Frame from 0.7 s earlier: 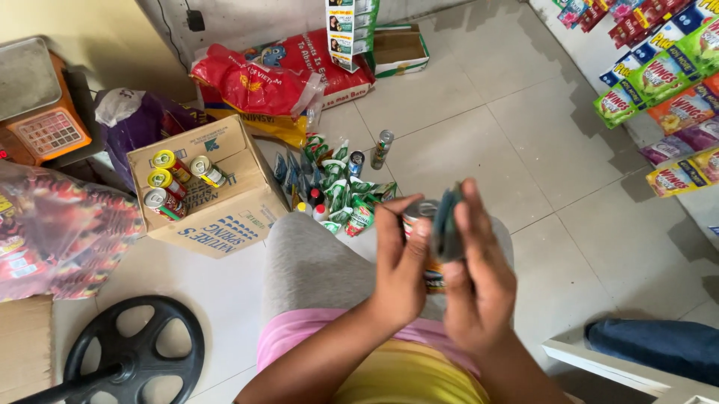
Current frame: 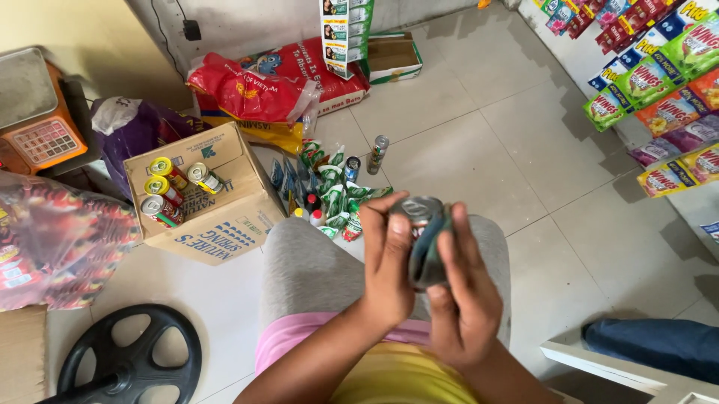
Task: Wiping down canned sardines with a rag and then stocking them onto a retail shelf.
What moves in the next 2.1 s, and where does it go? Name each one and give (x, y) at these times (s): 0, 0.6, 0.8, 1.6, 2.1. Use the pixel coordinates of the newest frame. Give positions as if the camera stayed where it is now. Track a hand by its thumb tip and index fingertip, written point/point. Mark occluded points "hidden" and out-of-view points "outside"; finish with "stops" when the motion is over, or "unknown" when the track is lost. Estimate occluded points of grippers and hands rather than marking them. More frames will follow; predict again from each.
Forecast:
Young's Town sardine can: (419, 230) (419, 237) (403, 225) (423, 227) (415, 226)
dark green-gray rag: (430, 254) (434, 242) (406, 273) (433, 256) (416, 270)
left hand: (402, 223)/(407, 200) (406, 226)/(422, 204) (371, 205)/(395, 190) (396, 219)/(422, 194) (387, 214)/(409, 196)
right hand: (438, 279)/(449, 231) (442, 276)/(451, 225) (417, 297)/(420, 254) (443, 282)/(450, 233) (423, 295)/(427, 250)

